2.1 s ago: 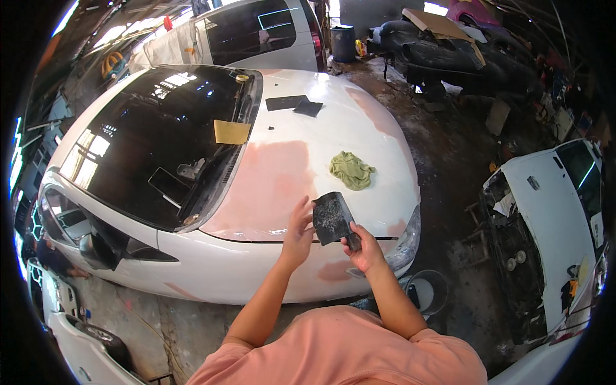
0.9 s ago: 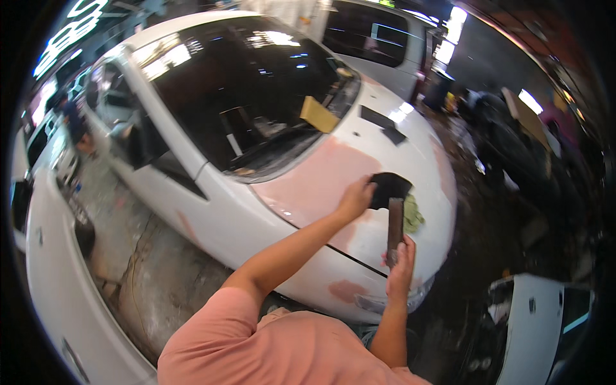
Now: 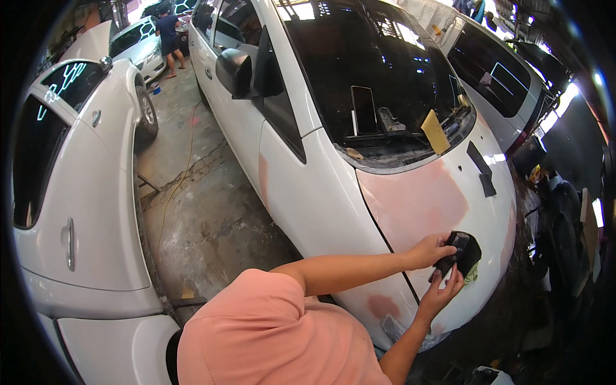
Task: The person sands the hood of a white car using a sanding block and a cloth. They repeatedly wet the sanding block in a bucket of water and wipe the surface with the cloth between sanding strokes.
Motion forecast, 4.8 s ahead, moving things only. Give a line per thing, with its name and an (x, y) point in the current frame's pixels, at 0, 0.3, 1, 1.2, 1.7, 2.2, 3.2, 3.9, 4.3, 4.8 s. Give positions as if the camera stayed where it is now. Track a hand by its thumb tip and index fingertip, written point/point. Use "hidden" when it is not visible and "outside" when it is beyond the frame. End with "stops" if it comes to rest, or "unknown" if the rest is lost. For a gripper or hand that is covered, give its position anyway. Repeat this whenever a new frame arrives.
green cloth: (472, 274) (472, 274) (472, 274) (472, 274) (472, 274) (499, 207) (423, 200) (462, 169) (404, 193) (403, 197)
dark sanding block: (445, 264) (439, 254) (451, 214) (448, 202) (438, 186) (442, 183) (450, 178) (426, 213) (434, 192) (448, 193)
black sandpaper sheet: (463, 251) (462, 241) (452, 210) (449, 198) (438, 183) (442, 180) (450, 175) (440, 182) (435, 186) (452, 182)
left hand: (455, 251)/(461, 243) (448, 240)/(454, 234) (449, 215)/(455, 206) (438, 198)/(439, 188) (461, 276)/(481, 263) (493, 217)/(501, 212) (407, 222)/(419, 213) (470, 178)/(472, 177) (396, 211)/(409, 209) (395, 230)/(403, 222)
right hand: (440, 272)/(458, 266) (458, 253)/(478, 241) (449, 227)/(466, 204) (443, 210)/(456, 196) (436, 193)/(442, 186) (445, 199)/(445, 188) (446, 183)/(452, 180) (434, 192)/(444, 192) (431, 192)/(438, 185) (449, 187)/(454, 182)

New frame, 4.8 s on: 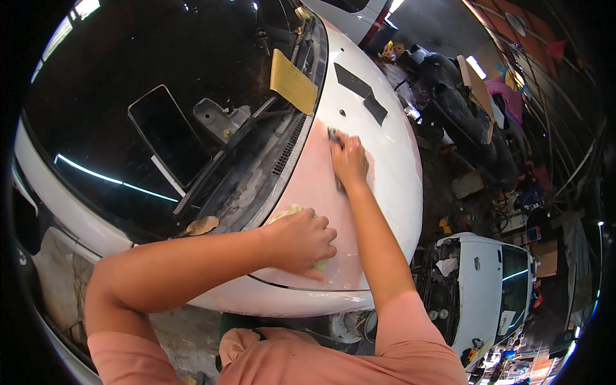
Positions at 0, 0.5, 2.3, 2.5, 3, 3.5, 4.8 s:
green cloth: (303, 237) (302, 235) (301, 233) (305, 234) (303, 234) (297, 232) (322, 250)
dark sanding block: (336, 154) (335, 151) (343, 162) (347, 165) (360, 169) (321, 161) (328, 135)
black sandpaper sheet: (334, 138) (333, 135) (340, 146) (349, 146) (361, 149) (318, 148) (326, 131)
right hand: (335, 148)/(336, 136) (334, 144)/(337, 134) (342, 151)/(344, 144) (342, 149)/(345, 145) (351, 151)/(353, 149) (333, 152)/(337, 145) (325, 145)/(327, 132)

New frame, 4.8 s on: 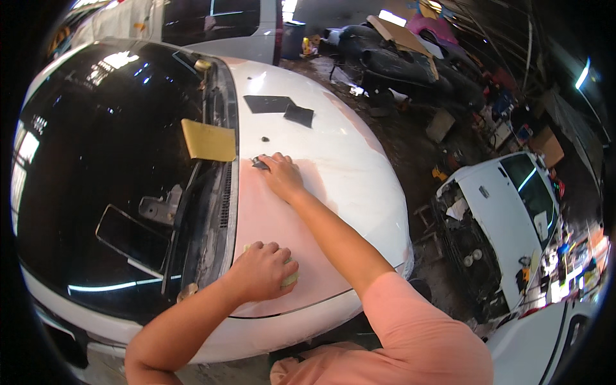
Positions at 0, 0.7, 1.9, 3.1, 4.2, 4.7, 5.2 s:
green cloth: (287, 273) (268, 266) (268, 264) (266, 268) (263, 268) (264, 268) (273, 266)
dark sanding block: (262, 165) (270, 178) (287, 185) (263, 197) (296, 196) (304, 186) (313, 166)
black sandpaper sheet: (259, 163) (265, 176) (281, 183) (258, 193) (291, 192) (300, 183) (309, 163)
right hand: (264, 175)/(260, 163) (268, 179)/(270, 164) (291, 190)/(284, 175) (277, 197)/(271, 181) (295, 194)/(297, 182) (305, 185)/(307, 176) (309, 174)/(312, 164)

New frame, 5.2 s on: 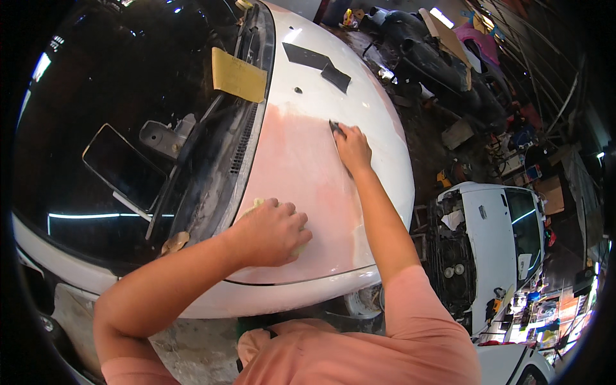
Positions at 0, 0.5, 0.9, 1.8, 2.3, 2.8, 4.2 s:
dark sanding block: (338, 133) (328, 137) (320, 144) (329, 143) (284, 130) (324, 142) (292, 133)
black sandpaper sheet: (335, 128) (325, 132) (317, 128) (328, 124) (281, 126) (324, 123) (286, 129)
right hand: (332, 139)/(337, 130) (322, 144)/(326, 134) (312, 137)/(317, 129) (317, 128)/(322, 126) (294, 129)/(297, 124) (308, 127)/(313, 123) (298, 140)/(290, 123)

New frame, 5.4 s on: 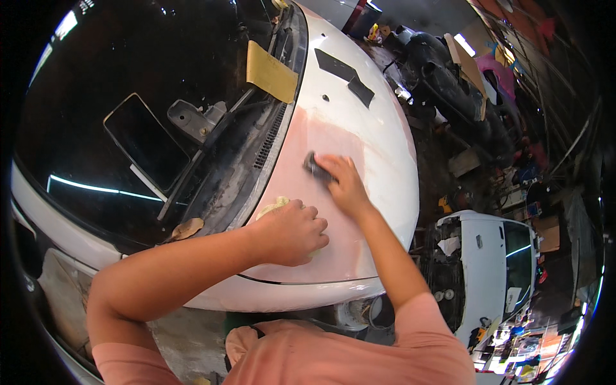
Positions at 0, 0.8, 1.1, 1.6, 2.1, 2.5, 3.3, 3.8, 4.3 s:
green cloth: (287, 221) (304, 178) (399, 261) (393, 320) hidden hidden (398, 220) (387, 178) (394, 188)
dark sanding block: (319, 169) (318, 189) (318, 189) (290, 182) (229, 177) (291, 145) (302, 189) (302, 172) (309, 158)
black sandpaper sheet: (313, 164) (325, 171) (325, 171) (313, 172) (259, 165) (315, 146) (314, 192) (314, 175) (322, 161)
left hand: (306, 257)/(310, 241) (320, 146)/(322, 150) (406, 248)/(404, 219) (341, 168)/(305, 127) (263, 156)/(263, 129) (306, 158)/(295, 146) (318, 204)/(319, 192) (321, 183)/(321, 170) (325, 168)/(324, 154)
right hand: (329, 173)/(319, 153) (343, 209)/(358, 191) (424, 265)/(409, 235) (401, 313)/(400, 309) (347, 309)/(351, 309) (352, 311)/(356, 307) (402, 212)/(401, 198) (397, 166)/(400, 162) (405, 180)/(403, 180)

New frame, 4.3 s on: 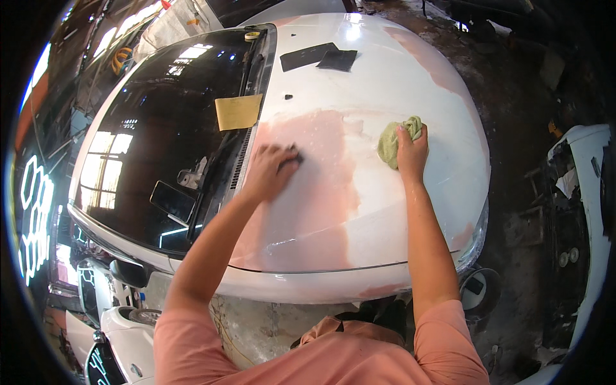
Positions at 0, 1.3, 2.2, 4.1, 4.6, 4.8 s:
dark sanding block: (292, 159) (298, 151) (280, 131) (323, 154) (321, 161) (317, 125)
black sandpaper sheet: (295, 158) (302, 151) (285, 131) (329, 154) (327, 161) (322, 124)
left hand: (295, 163)/(294, 151) (302, 155)/(301, 144) (289, 141)/(284, 132) (325, 163)/(325, 153) (327, 166)/(327, 155) (324, 139)/(324, 129)

